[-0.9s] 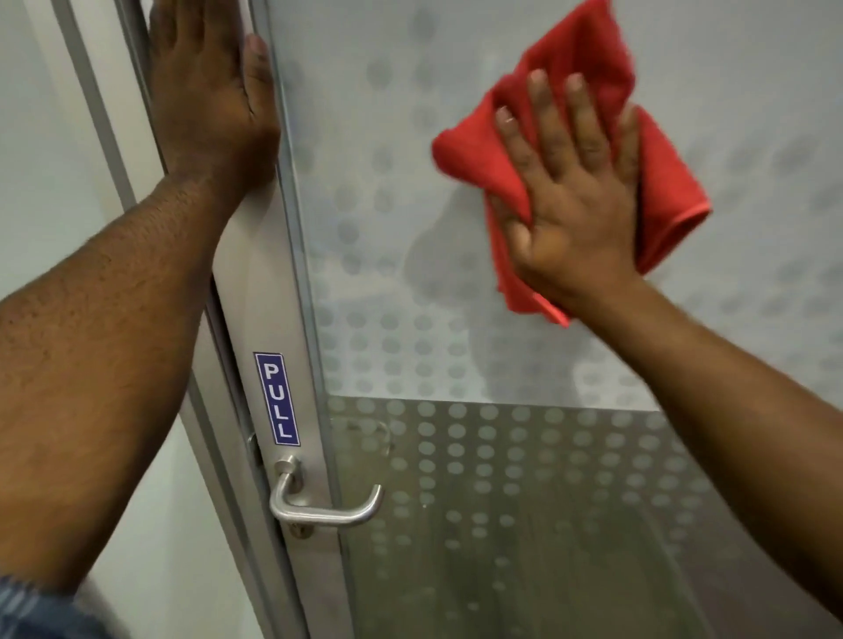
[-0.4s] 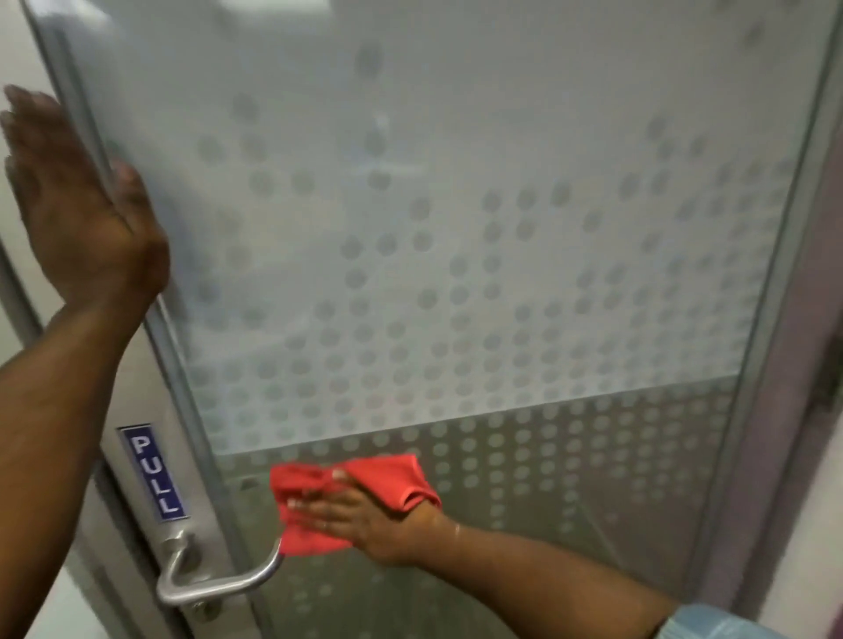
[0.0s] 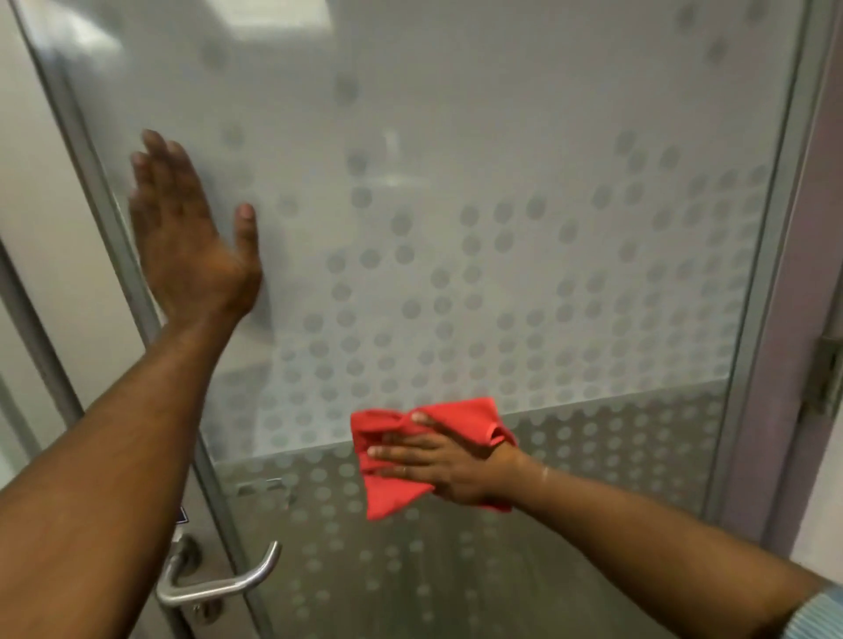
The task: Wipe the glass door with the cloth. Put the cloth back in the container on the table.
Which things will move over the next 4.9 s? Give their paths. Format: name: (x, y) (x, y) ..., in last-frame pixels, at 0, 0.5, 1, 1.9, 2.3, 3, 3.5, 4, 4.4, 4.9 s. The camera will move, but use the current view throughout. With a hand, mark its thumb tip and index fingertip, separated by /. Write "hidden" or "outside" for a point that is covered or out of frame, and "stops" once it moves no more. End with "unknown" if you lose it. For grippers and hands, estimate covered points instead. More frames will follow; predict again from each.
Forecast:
red cloth: (509, 245) (580, 254) (701, 304) (583, 353) (599, 353) (564, 545) outside outside hidden hidden
left hand: (231, 203)/(152, 147) (395, 206)/(334, 140) (416, 211)/(363, 147) (526, 336)/(497, 310) (606, 386)/(569, 375) (537, 508)/(544, 505) outside outside unknown

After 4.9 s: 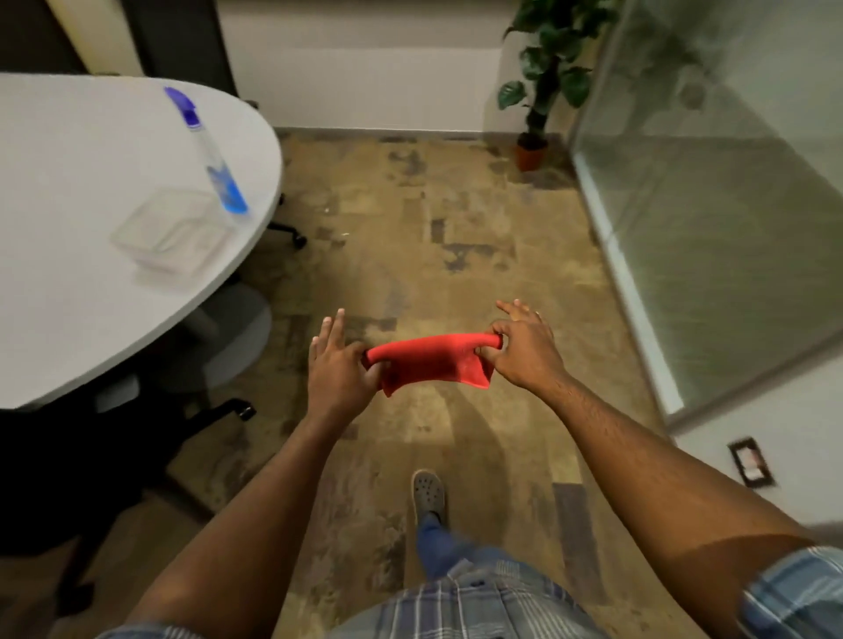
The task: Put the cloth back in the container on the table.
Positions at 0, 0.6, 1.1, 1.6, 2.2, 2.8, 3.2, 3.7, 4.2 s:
red cloth: (433, 361) (261, 253) (138, 206) (150, 227) (144, 217) stops
blue spray bottle: (213, 161) (213, 161) (213, 161) (213, 161) (213, 161) (214, 155) (189, 133) (147, 144) (169, 185)
left hand: (377, 359)/(367, 359) (216, 265)/(207, 271) (110, 205)/(86, 206) (140, 223)/(130, 218) (159, 216)/(130, 210) (179, 232)/(130, 210) (180, 228)/(127, 210) (180, 224)/(125, 208) (180, 223)/(119, 199)
right hand: (473, 345)/(479, 341) (299, 247)/(301, 245) (174, 211)/(186, 203) (169, 229)/(181, 222) (169, 199)/(185, 183) (192, 150)/(213, 145) (162, 123)/(182, 120) (120, 138)/(138, 132) (144, 179)/(165, 173)

